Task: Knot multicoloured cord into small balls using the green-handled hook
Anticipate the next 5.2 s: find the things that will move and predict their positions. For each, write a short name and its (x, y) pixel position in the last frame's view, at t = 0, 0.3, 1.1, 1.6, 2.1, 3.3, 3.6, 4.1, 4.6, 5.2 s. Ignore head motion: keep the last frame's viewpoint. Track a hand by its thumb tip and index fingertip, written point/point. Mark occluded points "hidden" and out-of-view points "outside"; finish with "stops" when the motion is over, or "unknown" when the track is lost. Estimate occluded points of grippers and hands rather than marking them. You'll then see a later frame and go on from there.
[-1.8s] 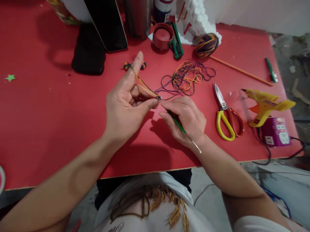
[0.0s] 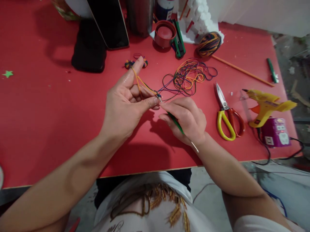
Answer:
green-handled crochet hook: (176, 123) (172, 120) (187, 113) (191, 111) (195, 111) (193, 101) (192, 98) (189, 102) (187, 107) (186, 107)
multicoloured cord with partly knotted ball: (159, 97) (161, 98) (161, 97) (159, 97) (161, 103) (163, 102) stops
left hand: (163, 100)/(152, 59) (168, 100)/(154, 53) (164, 102)/(150, 56) (164, 101)/(154, 62) (162, 107)/(164, 74) (167, 95)/(165, 79) (167, 103)/(165, 77) (159, 89)/(164, 75) (165, 99)/(160, 77) (166, 101)/(152, 70)
right hand: (161, 116)/(161, 107) (159, 115)/(159, 104) (173, 107)/(166, 103) (174, 105)/(168, 103) (175, 106)/(172, 110) (185, 93)/(177, 99) (186, 88)/(177, 95) (178, 95)/(172, 95) (174, 103)/(170, 98) (172, 103)/(167, 98)

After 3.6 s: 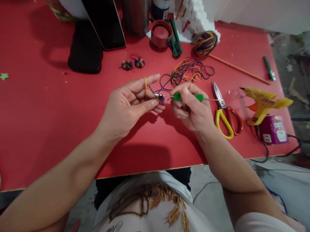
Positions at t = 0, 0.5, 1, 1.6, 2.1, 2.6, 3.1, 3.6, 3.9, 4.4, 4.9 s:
green-handled crochet hook: (188, 97) (185, 101) (184, 106) (183, 106) (183, 107) (171, 112) (187, 106) (198, 105) (206, 104) (189, 102) (188, 104)
multicoloured cord with partly knotted ball: (161, 99) (160, 98) (160, 99) (160, 100) (160, 99) (158, 99) (157, 97) (158, 105) (159, 113) (162, 107) (162, 105)
left hand: (164, 103)/(161, 77) (155, 88)/(159, 74) (162, 99)/(156, 76) (163, 101)/(148, 70) (163, 99)/(138, 61) (163, 99)/(143, 63) (161, 99)/(147, 61) (163, 107)/(155, 70) (162, 119)/(168, 82) (165, 110)/(160, 72) (164, 109)/(158, 72)
right hand: (182, 87)/(173, 94) (174, 95)/(168, 95) (170, 102)/(166, 98) (168, 102)/(164, 97) (169, 103)/(164, 97) (161, 108)/(157, 99) (175, 104)/(168, 95) unknown

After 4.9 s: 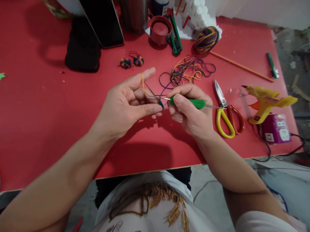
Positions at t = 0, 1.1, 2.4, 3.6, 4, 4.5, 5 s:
green-handled crochet hook: (188, 102) (186, 104) (184, 106) (195, 104) stops
multicoloured cord with partly knotted ball: (161, 104) (159, 101) (161, 100) (168, 98) (167, 98) (167, 96) (167, 95)
left hand: (163, 108)/(157, 70) (162, 106)/(157, 73) (164, 102)/(143, 55) (158, 92)/(155, 77) (163, 103)/(161, 87) (157, 96)/(163, 96) (147, 98)/(158, 98)
right hand: (174, 95)/(168, 96) (168, 102)/(167, 97) (164, 104)/(166, 101) (170, 104)/(175, 98) (170, 103)/(175, 98) (169, 102)/(175, 96) (170, 100)/(176, 95)

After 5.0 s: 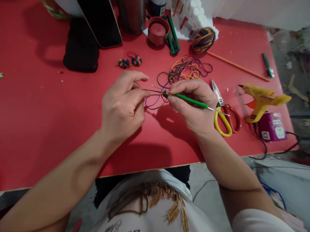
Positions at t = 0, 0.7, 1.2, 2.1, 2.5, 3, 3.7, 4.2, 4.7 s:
green-handled crochet hook: (191, 101) (190, 101) (189, 102) (190, 103) (185, 106) (183, 107) (183, 110) (188, 103) (185, 103)
multicoloured cord with partly knotted ball: (165, 94) (165, 94) (163, 95) (163, 95) (161, 96) (159, 96) (158, 98) (156, 98) (155, 99)
left hand: (145, 97)/(156, 97) (156, 94)/(157, 89) (155, 98)/(158, 97) (160, 97)/(162, 88) (160, 97)/(159, 89) (162, 99)/(159, 97) (161, 99)/(159, 95) stops
right hand: (167, 99)/(173, 94) (167, 98)/(172, 95) (166, 101)/(170, 97) (166, 101)/(170, 97) (165, 103)/(166, 99) (164, 104)/(164, 97) (164, 105)/(161, 100) (170, 98)/(167, 98) (167, 99)/(165, 100)

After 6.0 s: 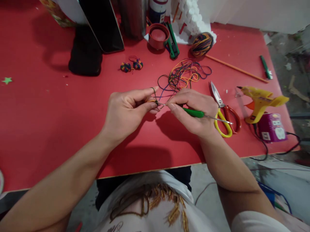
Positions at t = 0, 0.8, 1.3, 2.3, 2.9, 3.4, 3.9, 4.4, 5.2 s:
green-handled crochet hook: (189, 111) (174, 117) (164, 121) (188, 108) (186, 104) (184, 101) (182, 102) stops
multicoloured cord with partly knotted ball: (156, 102) (154, 99) (154, 96) (156, 104) (159, 105) (158, 97) (158, 100) stops
left hand: (160, 103)/(158, 90) (158, 101)/(155, 89) (158, 97)/(153, 88) (160, 103)/(159, 94) (164, 105)/(163, 92) (158, 93)/(160, 88) (160, 96)/(157, 91) stops
right hand: (170, 106)/(166, 110) (157, 115)/(154, 105) (151, 113)/(149, 103) (168, 103)/(167, 108) (175, 96)/(168, 100) (174, 91)/(168, 94) (172, 94)/(165, 97) stops

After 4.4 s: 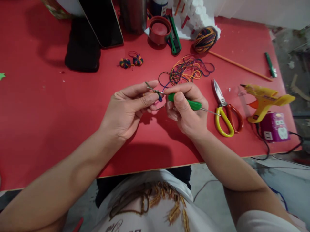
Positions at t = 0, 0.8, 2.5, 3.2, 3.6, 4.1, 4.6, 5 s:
right hand: (174, 93)/(167, 94) (173, 94)/(166, 94) (168, 98)/(162, 94) (169, 98)/(161, 89) (169, 97)/(163, 90) (165, 98)/(167, 93) (165, 100)/(165, 95) (163, 102)/(163, 97)

